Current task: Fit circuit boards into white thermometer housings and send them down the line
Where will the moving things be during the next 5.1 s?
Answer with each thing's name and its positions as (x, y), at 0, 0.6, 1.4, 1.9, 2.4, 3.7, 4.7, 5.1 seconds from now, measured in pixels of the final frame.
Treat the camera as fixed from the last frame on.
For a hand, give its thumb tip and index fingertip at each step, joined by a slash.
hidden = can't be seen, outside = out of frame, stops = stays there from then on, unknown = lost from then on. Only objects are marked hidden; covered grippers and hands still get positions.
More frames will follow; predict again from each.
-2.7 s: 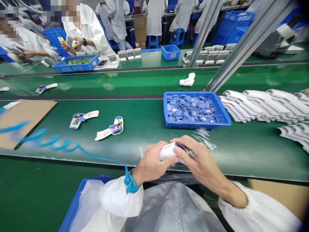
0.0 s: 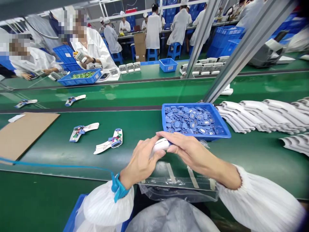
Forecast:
white thermometer with blue trim: (162, 146) (163, 157) (150, 156) (166, 94) stops
thermometer housing with circuit board: (75, 100) (75, 100) (75, 100) (85, 95) (104, 88) hidden (181, 167) (175, 169)
white housing cover shell: hidden hidden hidden hidden hidden outside (218, 161) (174, 168)
small blue end cap: (169, 142) (179, 162) hidden hidden hidden hidden hidden hidden
left hand: (164, 150)/(165, 138) (155, 140)/(151, 154) (147, 132)/(144, 144) (106, 88)/(103, 91) (100, 91)/(97, 95) unknown
right hand: (169, 145)/(157, 135) (169, 157)/(167, 153) (156, 159)/(158, 159) unknown

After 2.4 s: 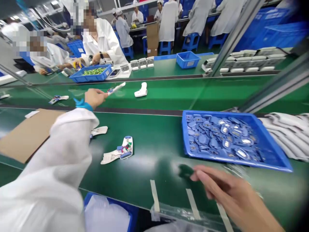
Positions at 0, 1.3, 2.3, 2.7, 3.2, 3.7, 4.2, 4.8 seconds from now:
thermometer housing with circuit board: (114, 90) hidden outside outside outside outside outside (170, 210)
white housing cover shell: hidden outside (295, 230) (207, 218) (203, 221) (181, 231) (176, 209) (172, 197)
right hand: (203, 178)/(194, 171) outside outside/(300, 214) (200, 211)/(204, 193) outside (174, 178)/(188, 203) (174, 172)/(183, 196) (166, 168)/(176, 183)

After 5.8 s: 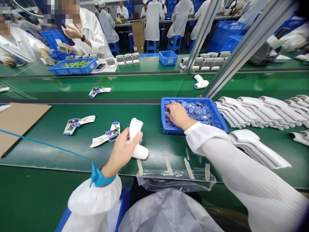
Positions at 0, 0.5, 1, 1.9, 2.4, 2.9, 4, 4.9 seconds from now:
thermometer housing with circuit board: (137, 139) (155, 133) (159, 136) (152, 159) (125, 101) (145, 90) stops
thermometer housing with circuit board: (99, 92) (99, 92) (99, 92) (99, 92) (99, 92) (139, 83) (163, 148) (166, 150)
white housing cover shell: (137, 139) (155, 135) (159, 136) (152, 161) (125, 101) (145, 90) stops
white housing cover shell: (259, 142) (259, 142) (259, 142) (259, 142) (259, 142) (259, 142) (259, 142) (210, 150)
left hand: (142, 133)/(139, 137) (159, 139)/(156, 134) (163, 141)/(159, 141) (141, 129)/(142, 144) (110, 98)/(110, 109) (139, 85)/(136, 87) (162, 147)/(157, 146) (164, 143)/(167, 146)
right hand: (167, 114)/(166, 112) (165, 128)/(161, 127) (165, 137)/(159, 135) (151, 161)/(151, 163) (175, 150)/(171, 139) (185, 154)/(183, 146) (198, 151)/(200, 157) (204, 159)/(207, 149)

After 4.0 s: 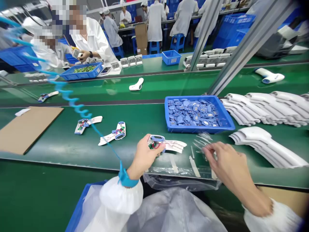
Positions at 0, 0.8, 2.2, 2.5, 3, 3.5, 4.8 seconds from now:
thermometer housing with circuit board: (165, 144) (169, 146) (160, 152) (152, 144) (139, 137) (144, 131) (168, 137)
white housing cover shell: (267, 140) (213, 147) (156, 155) (151, 146) (138, 136) (144, 130) (168, 137)
small blue end cap: hidden hidden hidden hidden hidden (178, 117) (175, 135)
left hand: (165, 145)/(160, 144) (167, 140)/(170, 143) (167, 156)/(162, 150) (150, 151)/(149, 143) (144, 138)/(141, 133) (152, 135)/(149, 132) (170, 138)/(170, 132)
right hand: (202, 148)/(204, 154) (208, 156)/(212, 146) (158, 129)/(162, 144) (172, 116)/(171, 115) (171, 120)/(172, 118) (178, 114)/(176, 114) (175, 136)/(167, 131)

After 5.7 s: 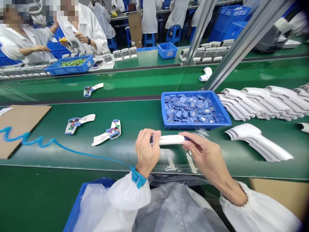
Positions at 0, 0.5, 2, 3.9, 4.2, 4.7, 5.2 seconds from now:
thermometer housing with circuit board: (168, 140) (169, 151) (168, 85) stops
thermometer housing with circuit board: (93, 89) (93, 89) (115, 75) (179, 151) (175, 153) (155, 166) (143, 165)
white housing cover shell: (168, 142) (169, 151) (168, 85) stops
white housing cover shell: (260, 137) (260, 137) hidden hidden (170, 150) (162, 157) (159, 151)
small blue end cap: (186, 139) (189, 154) hidden hidden hidden hidden hidden
left hand: (159, 131)/(159, 136) (163, 135)/(159, 143) (115, 86)/(112, 88) (171, 143)/(174, 142) (175, 151)/(171, 146) (167, 157)/(166, 152) (165, 154)/(163, 148)
right hand: (183, 139)/(178, 134) (174, 146)/(180, 159) (178, 137)/(174, 132) unknown

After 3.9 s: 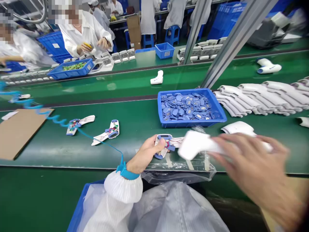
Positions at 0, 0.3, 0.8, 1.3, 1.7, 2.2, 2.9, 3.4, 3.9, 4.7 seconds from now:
thermometer housing with circuit board: (168, 144) (165, 147) (145, 158) (135, 157) (138, 156) (143, 154) (129, 134) (202, 148) (181, 126) (136, 120)
white housing cover shell: hidden (167, 148) (155, 155) (151, 151) (155, 148) (155, 150) (134, 136) (175, 141) (170, 132) (149, 127)
small blue end cap: hidden hidden hidden hidden hidden hidden hidden (192, 130) (183, 126) hidden
left hand: (166, 139)/(171, 139) (170, 147)/(168, 143) (164, 154)/(163, 149) (161, 151)/(160, 145) (164, 149)/(160, 144) (162, 150)/(156, 148) (142, 133)/(140, 134) (176, 142)/(170, 138) (173, 135)/(172, 128) (154, 132)/(154, 131)

